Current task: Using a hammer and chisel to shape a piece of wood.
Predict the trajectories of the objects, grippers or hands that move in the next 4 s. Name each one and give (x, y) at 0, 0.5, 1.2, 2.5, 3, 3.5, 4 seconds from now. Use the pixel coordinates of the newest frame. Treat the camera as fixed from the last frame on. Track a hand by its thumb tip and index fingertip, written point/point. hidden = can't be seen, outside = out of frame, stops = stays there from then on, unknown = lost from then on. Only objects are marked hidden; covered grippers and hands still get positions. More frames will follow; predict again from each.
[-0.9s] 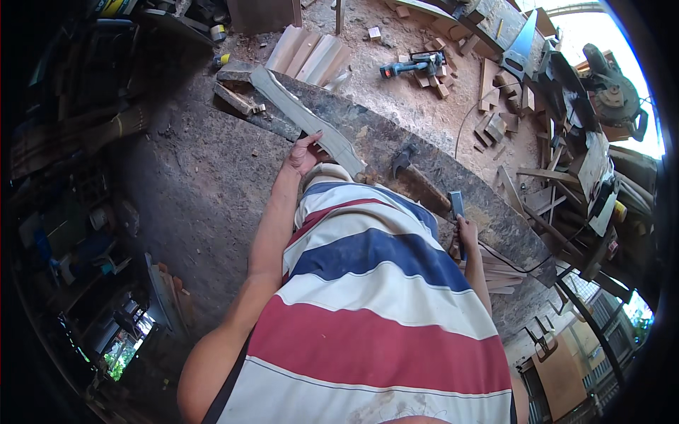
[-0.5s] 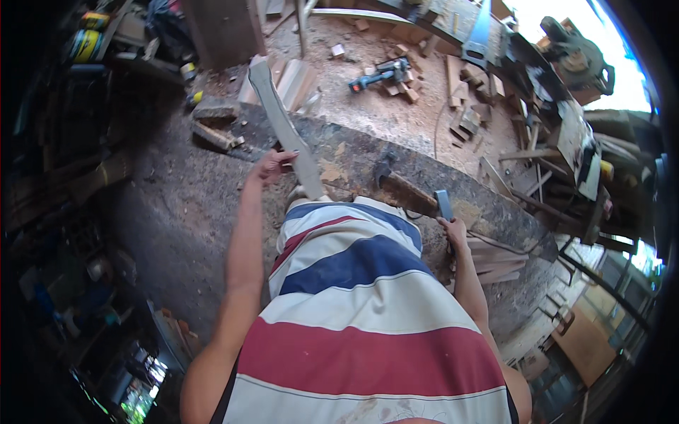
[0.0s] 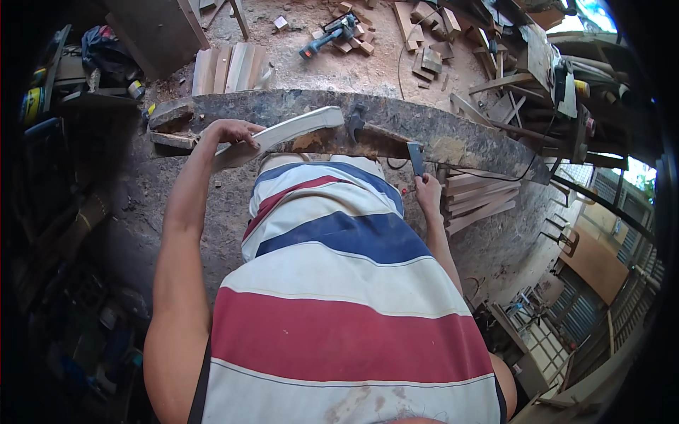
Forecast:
long curved pale wood piece: (274, 135) (278, 121) stops
wide steel chisel: (418, 167) (413, 173) (429, 143) hidden hidden hidden hidden
left hand: (254, 145)/(268, 129) (268, 134)/(264, 109) (289, 148)/(276, 131) (329, 221)/(326, 220) (269, 166)/(273, 169) (288, 203)/(285, 207) (363, 129)/(357, 126)
right hand: (417, 173)/(419, 180) (412, 180)/(414, 184) (438, 148)/(436, 143) (433, 160)/(431, 156) (429, 223)/(429, 228) (453, 175)/(451, 175) (531, 109)/(530, 111)

